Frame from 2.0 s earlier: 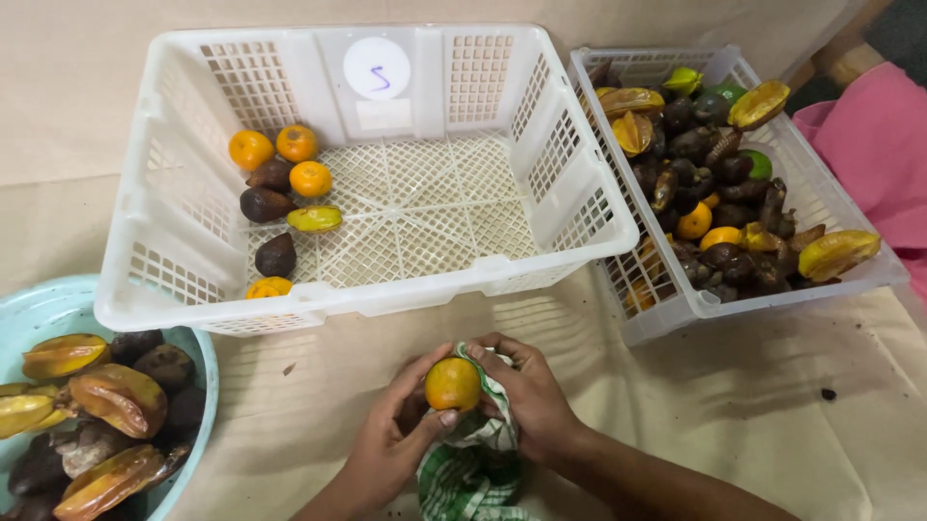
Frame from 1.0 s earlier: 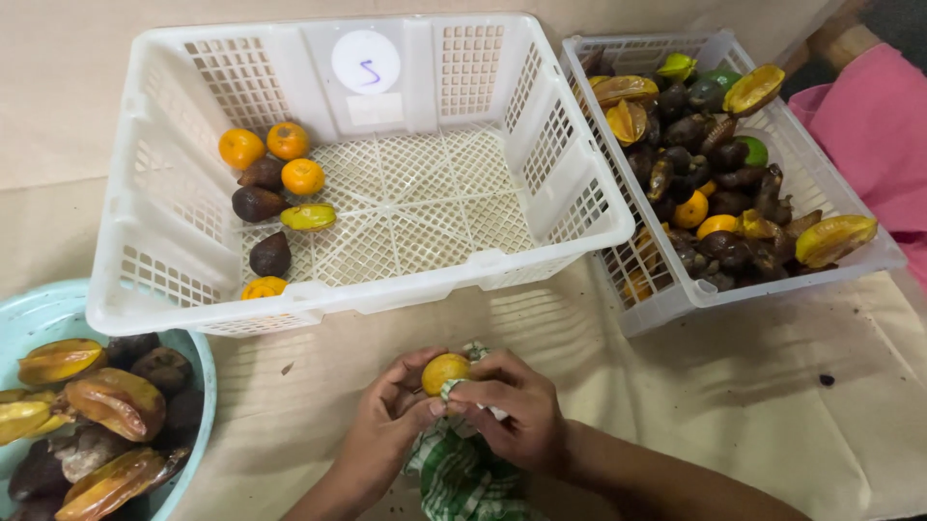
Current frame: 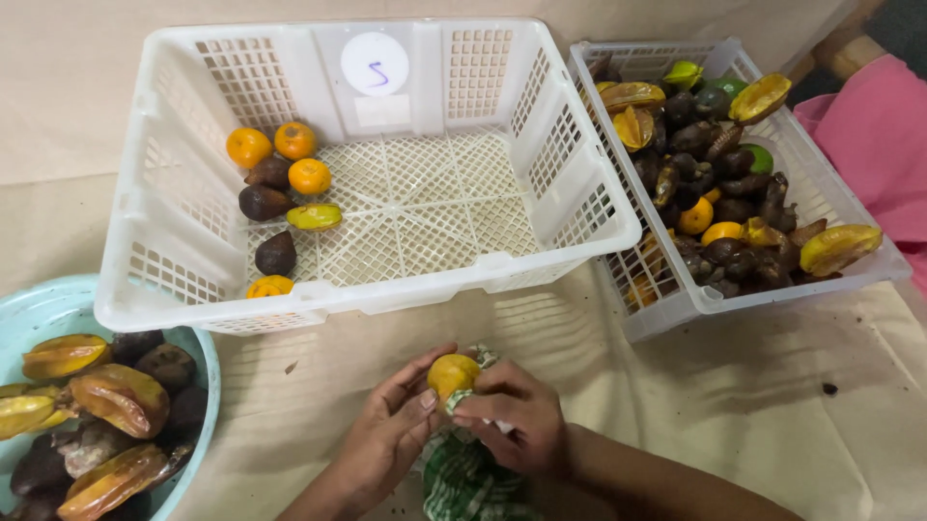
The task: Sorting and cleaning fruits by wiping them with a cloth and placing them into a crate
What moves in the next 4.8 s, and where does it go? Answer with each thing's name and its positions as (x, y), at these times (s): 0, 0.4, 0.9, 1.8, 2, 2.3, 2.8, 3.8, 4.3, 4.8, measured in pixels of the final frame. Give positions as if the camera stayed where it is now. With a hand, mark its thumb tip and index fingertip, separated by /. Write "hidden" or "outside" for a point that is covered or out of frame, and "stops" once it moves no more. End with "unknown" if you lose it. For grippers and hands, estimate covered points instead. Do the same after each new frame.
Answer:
yellow-orange citrus fruit: (453, 378) (451, 389) (454, 391) (460, 399) (458, 396) (454, 384) (458, 389) (460, 402) (460, 389) (453, 390)
left hand: (436, 397)/(448, 350) (456, 418)/(457, 354) (464, 435)/(458, 368) (467, 439)/(448, 349) (456, 423)/(460, 365) (448, 407)/(459, 351) (463, 425)/(449, 353) (464, 436)/(458, 374) (464, 430)/(460, 361) (463, 423)/(454, 363)
right hand: (468, 406)/(464, 399) (468, 394)/(462, 387) (466, 402)/(463, 395) (475, 379)/(470, 380) (475, 408)/(469, 400) (470, 417)/(463, 407) (473, 384)/(469, 378) (479, 394)/(473, 387) (468, 420)/(465, 407) (469, 379)/(464, 375)

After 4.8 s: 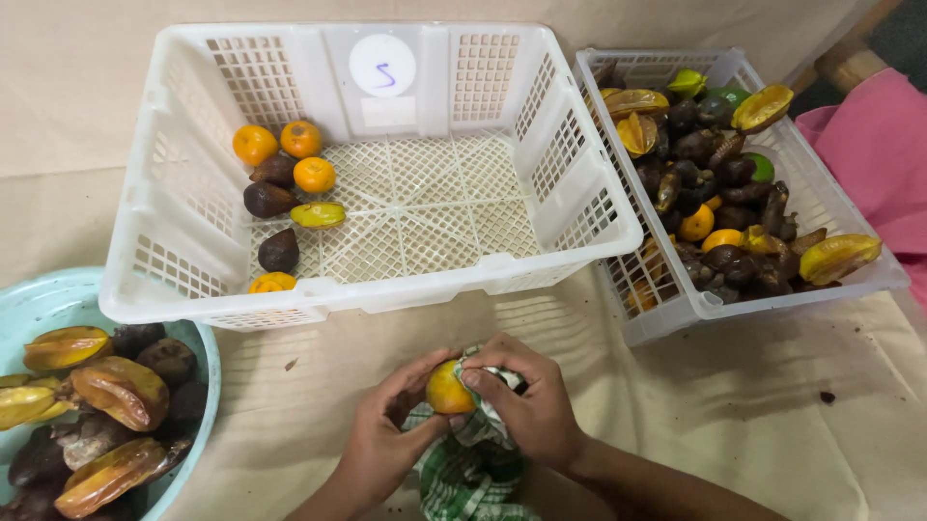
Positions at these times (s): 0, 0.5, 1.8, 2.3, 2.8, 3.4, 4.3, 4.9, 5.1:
left hand: (460, 421)/(451, 361) (462, 424)/(453, 364) (460, 420)/(448, 366) (456, 417)/(444, 366) (454, 415)/(439, 367) (457, 414)/(446, 364) (424, 381)/(451, 363) stops
right hand: (467, 377)/(461, 373) (472, 367)/(464, 367) (469, 375)/(462, 372) (468, 373)/(464, 373) (470, 366)/(465, 366) (473, 352)/(468, 356) (457, 414)/(447, 403) (465, 401)/(458, 391) (467, 364)/(463, 360)

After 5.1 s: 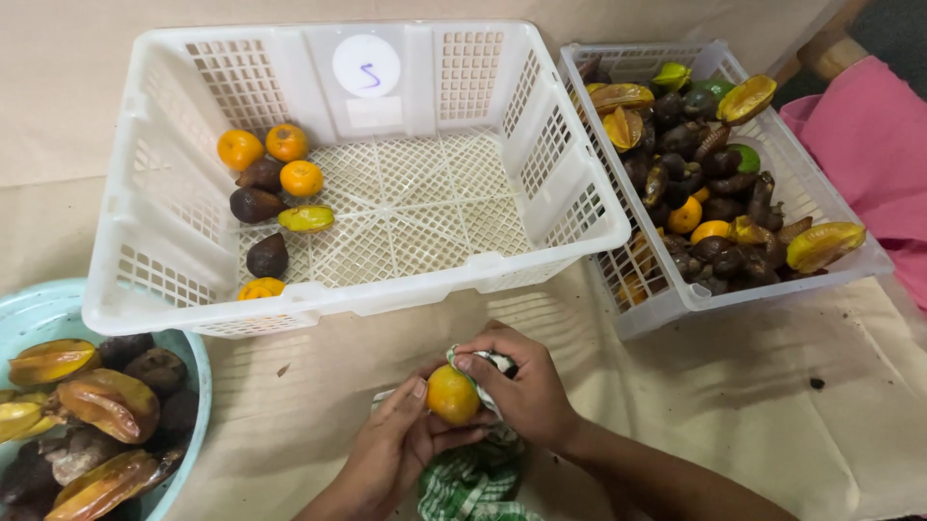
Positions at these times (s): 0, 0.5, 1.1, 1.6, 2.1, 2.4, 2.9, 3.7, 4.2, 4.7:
yellow-orange citrus fruit: (452, 394) (446, 393) (440, 383) (439, 381) (439, 380) (443, 387) (450, 396) (431, 382) (422, 387) (430, 385)
green and white checked cloth: (469, 466) (470, 469) (469, 467) (470, 464) (469, 460) (470, 468) (474, 459) (424, 467) (428, 457) (435, 454)
left hand: (423, 387)/(449, 367) (425, 386)/(456, 376) (421, 377)/(442, 355) (414, 378)/(434, 354) (422, 383)/(440, 356) (418, 381)/(447, 368) (443, 426)/(440, 364) (413, 422)/(422, 360) (394, 395)/(421, 356) (441, 428)/(410, 358)
right hand: (460, 365)/(456, 361) (452, 385)/(445, 380) (451, 382)/(445, 375) (450, 396)/(444, 388) (458, 416)/(443, 403) (454, 387)/(450, 380) (466, 361)/(459, 354) (415, 427)/(418, 356) (418, 436)/(416, 344) (435, 396)/(445, 380)

